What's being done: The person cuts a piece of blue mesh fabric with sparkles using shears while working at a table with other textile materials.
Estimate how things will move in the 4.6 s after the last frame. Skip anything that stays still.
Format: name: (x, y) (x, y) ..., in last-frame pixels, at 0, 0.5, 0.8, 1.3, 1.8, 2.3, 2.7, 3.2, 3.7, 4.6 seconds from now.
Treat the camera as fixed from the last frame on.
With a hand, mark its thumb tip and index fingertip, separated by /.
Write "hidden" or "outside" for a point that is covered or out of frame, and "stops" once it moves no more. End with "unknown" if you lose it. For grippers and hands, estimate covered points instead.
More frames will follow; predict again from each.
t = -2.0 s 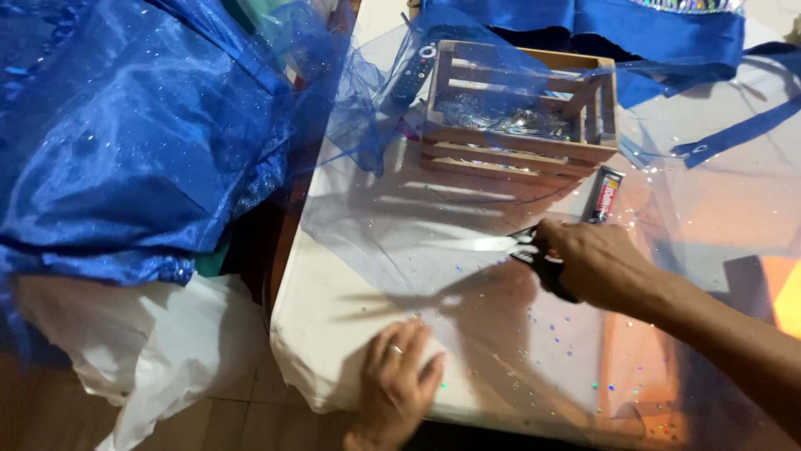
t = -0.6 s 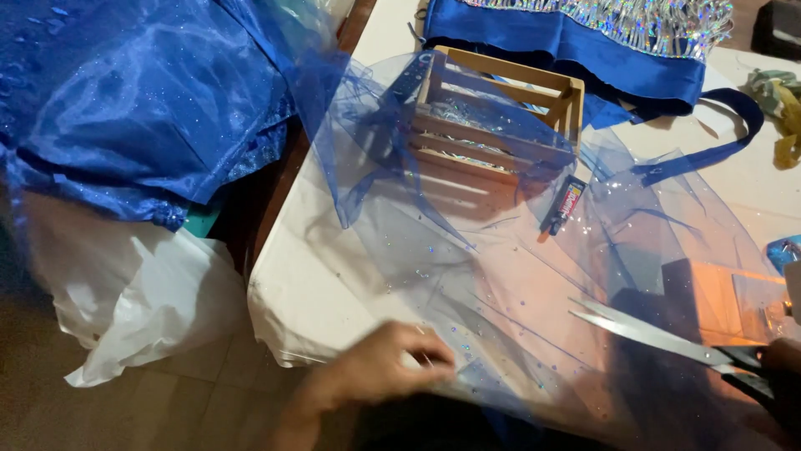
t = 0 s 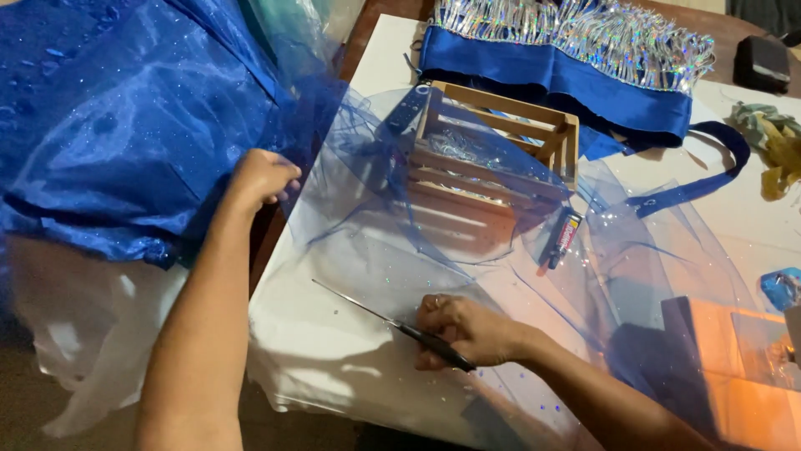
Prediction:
black-handled shears: (400, 327) (402, 322) (430, 307) (521, 380) (532, 429) (499, 406) (479, 392) (478, 392) (467, 380) (441, 351)
sparkly blue mesh fabric: (476, 251) (472, 236) (482, 270) (482, 270) (490, 278) (467, 267) (465, 263) (468, 261) (466, 257) (461, 255)
left hand: (296, 173)/(296, 175) (283, 128)/(288, 123) (258, 126)/(250, 105) (395, 335)/(395, 310) (436, 391)/(427, 365) (429, 384)/(425, 365) (428, 384)/(423, 367) (428, 385)/(423, 364) (428, 382)/(423, 364) (417, 376)/(421, 362)
right hand: (418, 368)/(428, 353) (426, 360)/(451, 345) (450, 356)/(457, 348) (546, 435)/(563, 442) outside (519, 449)/outside (492, 437)/(521, 449) (489, 432)/(513, 450) (475, 414)/(506, 432) (440, 388)/(478, 405)

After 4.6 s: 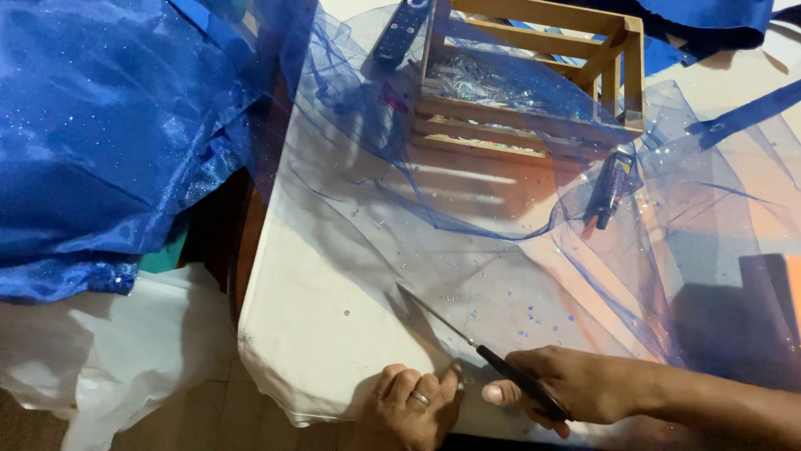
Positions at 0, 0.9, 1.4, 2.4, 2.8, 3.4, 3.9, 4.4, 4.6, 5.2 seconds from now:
black-handled shears: (479, 348) (458, 327) (446, 319) (424, 306) (416, 298) (392, 280) (379, 268) (368, 257) (367, 259) (351, 248)
left hand: (456, 389)/(458, 368) (445, 382)/(459, 373) (450, 388)/(448, 376) (399, 341)/(351, 279) (399, 339)/(352, 277) (398, 336)/(353, 279) (399, 339)/(353, 284) (348, 303)/(309, 242) (322, 258)/(287, 217) (320, 258)/(279, 218)
right hand: (484, 397)/(531, 411) (457, 371)/(498, 387) (444, 363)/(501, 379) (420, 345)/(474, 367) (408, 335)/(465, 361) (378, 315)/(445, 344) (365, 303)/(428, 326) (352, 293)/(421, 314) (350, 295)/(422, 320) (336, 281)/(402, 300)

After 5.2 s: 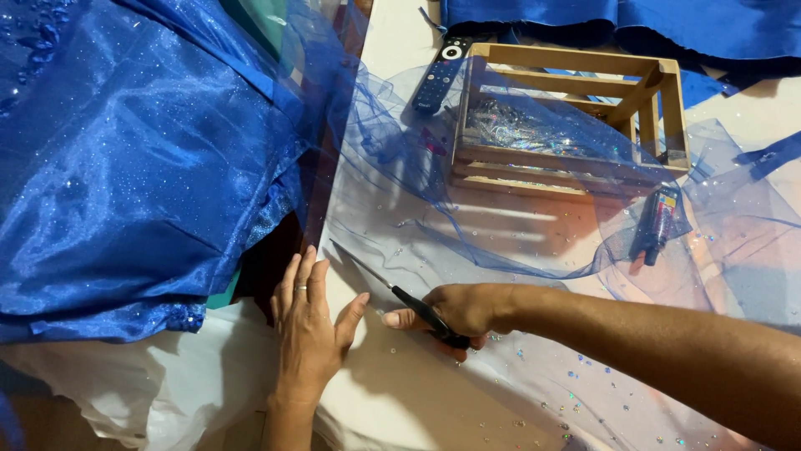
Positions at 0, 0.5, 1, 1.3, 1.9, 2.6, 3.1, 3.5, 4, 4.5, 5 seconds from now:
black-handled shears: (394, 289) (384, 283) (378, 277) (411, 281) (482, 252) (696, 300) outside (536, 265) (613, 250) outside outside
sparkly blue mesh fabric: (548, 271) (548, 268) (545, 266) (542, 263) (535, 267) (601, 322) (586, 323) (560, 317) (563, 286) (568, 297) (564, 313)
left hand: (363, 297)/(325, 259) (361, 297)/(325, 260) (360, 297)/(326, 261) (361, 297)/(324, 262) (377, 314)/(371, 308) outside outside (376, 326)/(338, 309) (393, 200)/(389, 206) (418, 254)/(391, 220) (386, 326)/(353, 293)
right hand: (381, 321)/(444, 340) (367, 308)/(429, 330) (363, 304)/(420, 322) (408, 320)/(461, 337) (515, 275)/(524, 251) (744, 319)/(760, 310) outside (591, 311)/(585, 270) (649, 310)/(658, 264) outside outside

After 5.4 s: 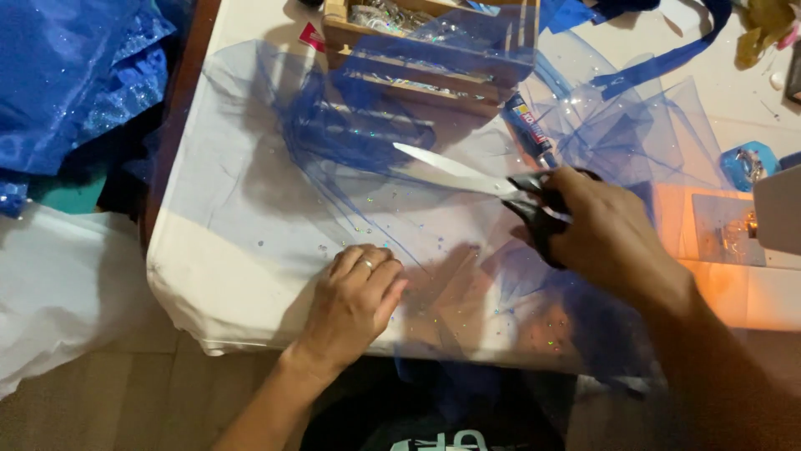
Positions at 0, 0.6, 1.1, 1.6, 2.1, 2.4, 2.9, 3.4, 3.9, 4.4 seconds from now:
black-handled shears: (507, 189) (508, 176) (484, 295) (555, 355) (512, 334) (507, 332) (501, 327) (497, 331) (493, 334) (478, 326)
left hand: (403, 282)/(397, 272) (404, 294)/(377, 230) (299, 251)/(242, 200) (430, 341)/(428, 330) (410, 323)/(411, 317) (410, 315)/(420, 308) (418, 315)/(421, 316) (411, 317)/(420, 315) (405, 325)/(422, 318) (410, 326)/(422, 319)
right hand: (521, 230)/(539, 189) (548, 219)/(558, 196) (547, 322)/(530, 288) (586, 405)/(622, 407) (545, 374)/(557, 378) (543, 366)/(529, 362) (530, 356)/(524, 361) (561, 344)/(514, 341) (552, 346)/(515, 340) (507, 359)/(501, 358)

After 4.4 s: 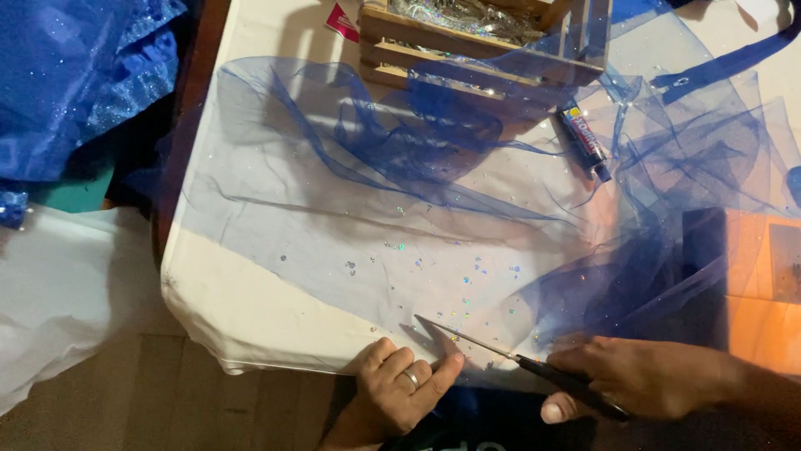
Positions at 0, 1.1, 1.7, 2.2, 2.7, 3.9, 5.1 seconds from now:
black-handled shears: (517, 360) (477, 345) (452, 334) (428, 324) (408, 313) (331, 276) (272, 245)
sparkly blue mesh fabric: (476, 222) (449, 218) (451, 217) (449, 213) (447, 210) hidden hidden
left hand: (447, 362)/(459, 355) (439, 377)/(446, 363) (441, 367)/(452, 363) (435, 364)/(445, 368) (460, 366)/(440, 362) unknown
right hand: (551, 404)/(540, 395) (511, 393)/(538, 396) (520, 386)/(485, 370) (474, 366)/(479, 373) (455, 351)/(462, 362) (331, 320)/(390, 325) (265, 288)/(340, 297)

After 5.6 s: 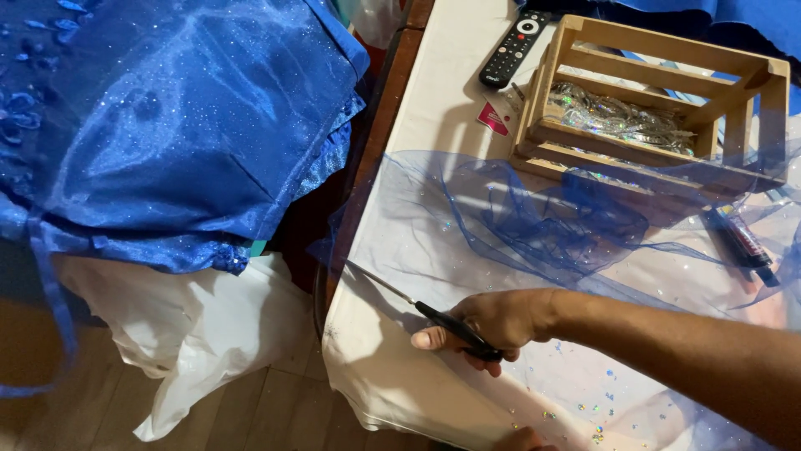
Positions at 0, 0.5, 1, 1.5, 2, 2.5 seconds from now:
black-handled shears: (417, 306) (414, 304) (413, 301) (395, 290) (384, 285) (386, 289)
sparkly blue mesh fabric: hidden (595, 266) (581, 257) (574, 250) (567, 253) (577, 259)
right hand: (409, 344)/(469, 357) (407, 337)/(469, 351) (405, 334)/(468, 353) (392, 329)/(447, 340) (388, 332)/(432, 338) (392, 336)/(436, 345)

